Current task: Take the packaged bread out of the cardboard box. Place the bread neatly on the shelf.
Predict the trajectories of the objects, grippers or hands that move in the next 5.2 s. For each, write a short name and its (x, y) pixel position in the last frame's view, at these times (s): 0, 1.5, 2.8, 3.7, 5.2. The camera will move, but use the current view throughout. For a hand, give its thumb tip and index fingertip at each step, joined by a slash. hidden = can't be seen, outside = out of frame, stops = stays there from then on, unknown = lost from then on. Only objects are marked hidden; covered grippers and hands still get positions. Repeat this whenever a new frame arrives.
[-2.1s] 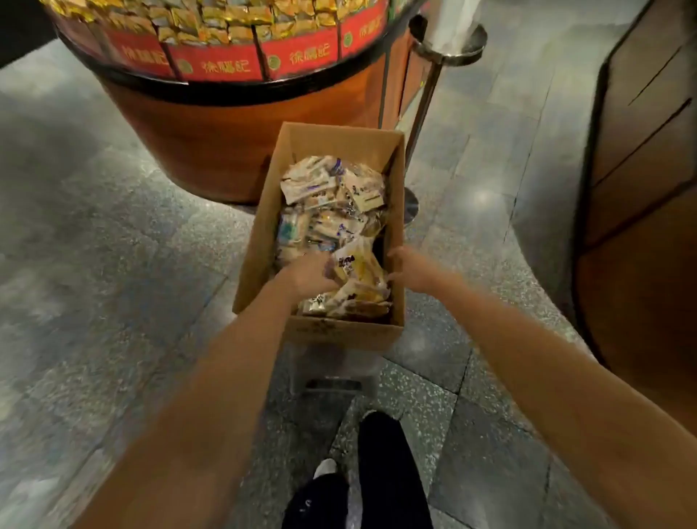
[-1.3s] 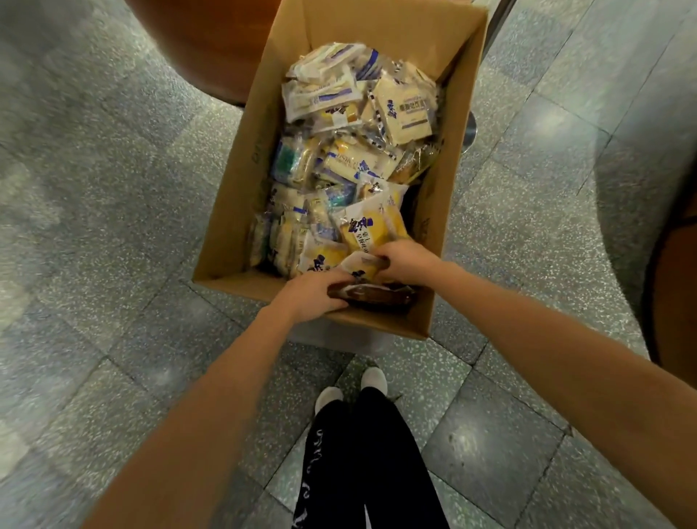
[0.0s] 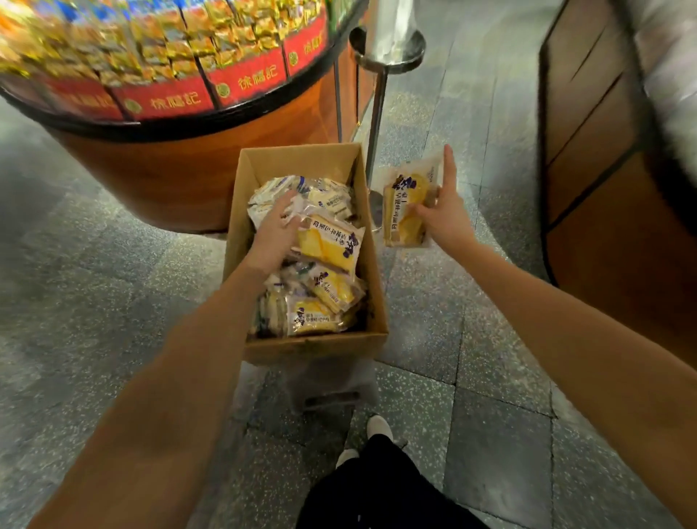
yellow packaged bread: (329, 241) outside outside outside outside
yellow packaged bread: (409, 205) outside outside outside outside
left hand: (298, 215)/(297, 188) outside outside outside outside
right hand: (413, 207)/(448, 150) outside outside outside outside

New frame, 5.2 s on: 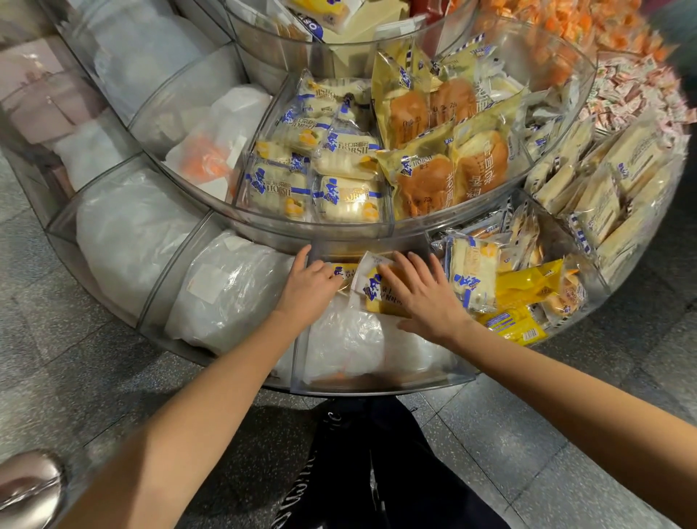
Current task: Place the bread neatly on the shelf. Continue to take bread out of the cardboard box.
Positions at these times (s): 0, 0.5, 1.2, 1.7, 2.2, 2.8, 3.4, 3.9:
yellow packaged bread: (383, 286) (377, 274) (388, 273) stops
left hand: (316, 295)/(328, 287) (330, 297)/(334, 280) (368, 291)/(371, 264) (320, 285)/(326, 245) (172, 441)/(141, 388) outside outside outside
right hand: (398, 329)/(389, 265) (388, 291)/(376, 261) (396, 294)/(391, 266) (385, 287)/(389, 247) (258, 387)/(241, 335) outside outside outside

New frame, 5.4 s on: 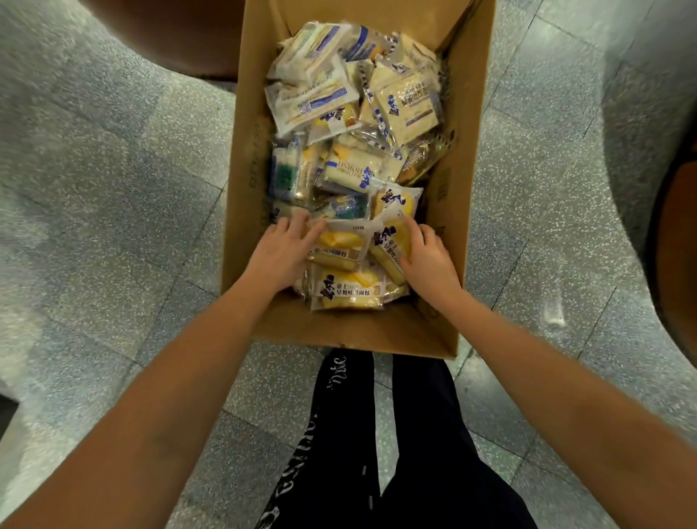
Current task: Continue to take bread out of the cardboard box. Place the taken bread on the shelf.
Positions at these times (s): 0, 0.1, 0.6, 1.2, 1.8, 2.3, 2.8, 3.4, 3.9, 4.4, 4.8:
yellow packaged bread: (340, 243) (339, 242) (342, 242) (330, 209) outside outside outside outside outside outside outside
yellow packaged bread: (392, 244) (391, 242) (388, 241) (421, 219) outside outside outside outside outside outside outside
left hand: (299, 262)/(321, 220) (296, 261)/(317, 220) (322, 261)/(336, 216) (301, 243)/(311, 171) outside outside outside outside outside outside outside
right hand: (400, 253)/(413, 219) (383, 262)/(409, 219) (384, 275)/(394, 223) (420, 261)/(428, 193) outside outside outside outside outside outside outside

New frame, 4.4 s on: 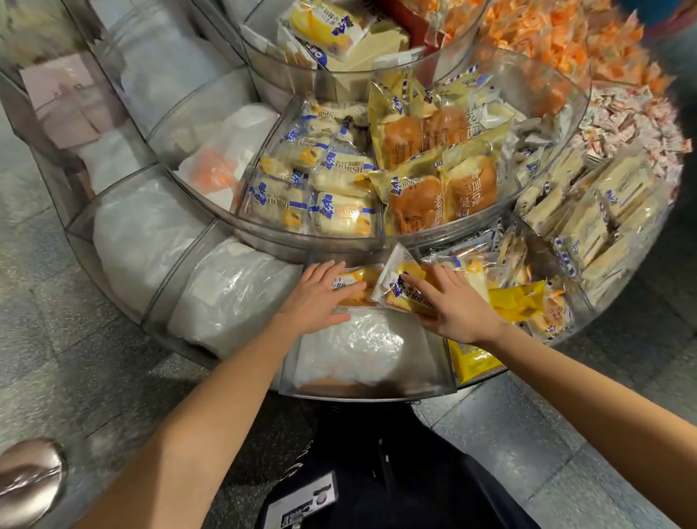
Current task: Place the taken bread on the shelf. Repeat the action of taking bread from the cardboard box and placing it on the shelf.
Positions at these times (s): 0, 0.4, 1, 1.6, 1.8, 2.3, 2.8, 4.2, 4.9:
yellow packaged bread: (355, 286) (349, 308) (336, 311) (334, 312) (337, 314) (331, 315) (332, 314) (336, 368) hidden
yellow packaged bread: (405, 284) (410, 297) (392, 309) (381, 313) (383, 313) (389, 318) (387, 320) (399, 379) hidden
left hand: (348, 312)/(363, 279) (347, 329)/(367, 303) (331, 333)/(347, 282) (346, 339)/(349, 292) (340, 336)/(344, 287) (346, 336)/(344, 301) (346, 331)/(349, 298) (209, 481)/(179, 433) outside
right hand: (419, 324)/(406, 275) (422, 338)/(411, 288) (409, 345)/(391, 297) (380, 345)/(372, 299) (390, 338)/(369, 298) (368, 349)/(375, 305) (367, 337)/(371, 300) (270, 452)/(266, 388) outside

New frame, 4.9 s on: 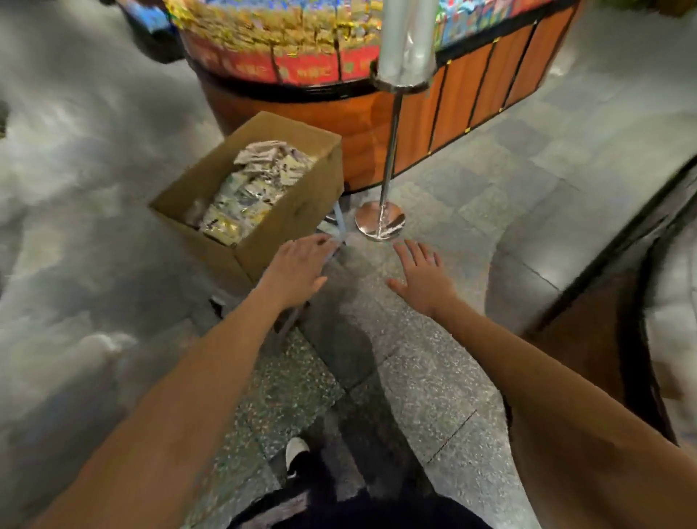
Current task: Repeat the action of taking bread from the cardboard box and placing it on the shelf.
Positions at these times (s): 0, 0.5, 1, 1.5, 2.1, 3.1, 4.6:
yellow packaged bread: (222, 228) (222, 228) (222, 228) (222, 228) (219, 230) (215, 226) (329, 178)
yellow packaged bread: hidden (254, 216) (254, 216) (254, 216) (254, 217) (239, 202) (370, 205)
left hand: (325, 277)/(330, 238) (199, 237)/(202, 208) (185, 193)/(188, 172) (196, 210)/(208, 192) (207, 232)/(225, 217) (206, 221)/(218, 218) (331, 162)/(339, 162)
right hand: (385, 278)/(398, 243) (254, 235)/(262, 205) (240, 189)/(243, 171) (239, 201)/(249, 188) (247, 215)/(268, 200) (237, 201)/(241, 185) (362, 205)/(385, 194)

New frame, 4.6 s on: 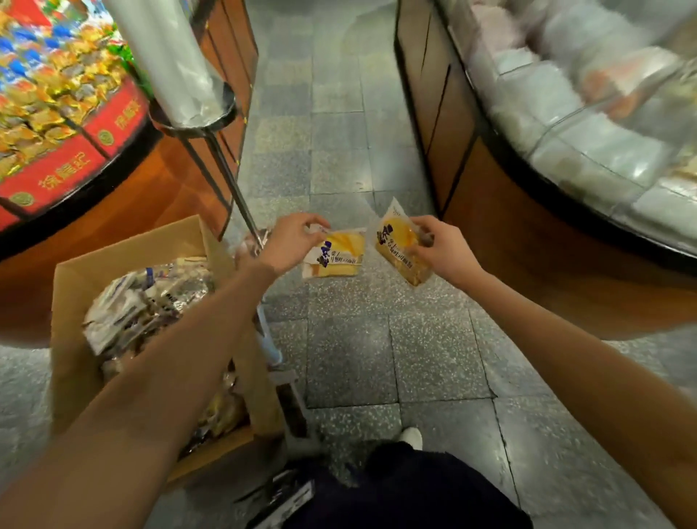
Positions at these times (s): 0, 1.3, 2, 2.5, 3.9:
yellow packaged bread: (334, 253) outside outside outside hidden
yellow packaged bread: (402, 243) outside outside outside hidden
left hand: (324, 236)/(330, 229) outside outside (687, 172)/(696, 176) outside
right hand: (407, 250)/(411, 221) outside outside outside outside

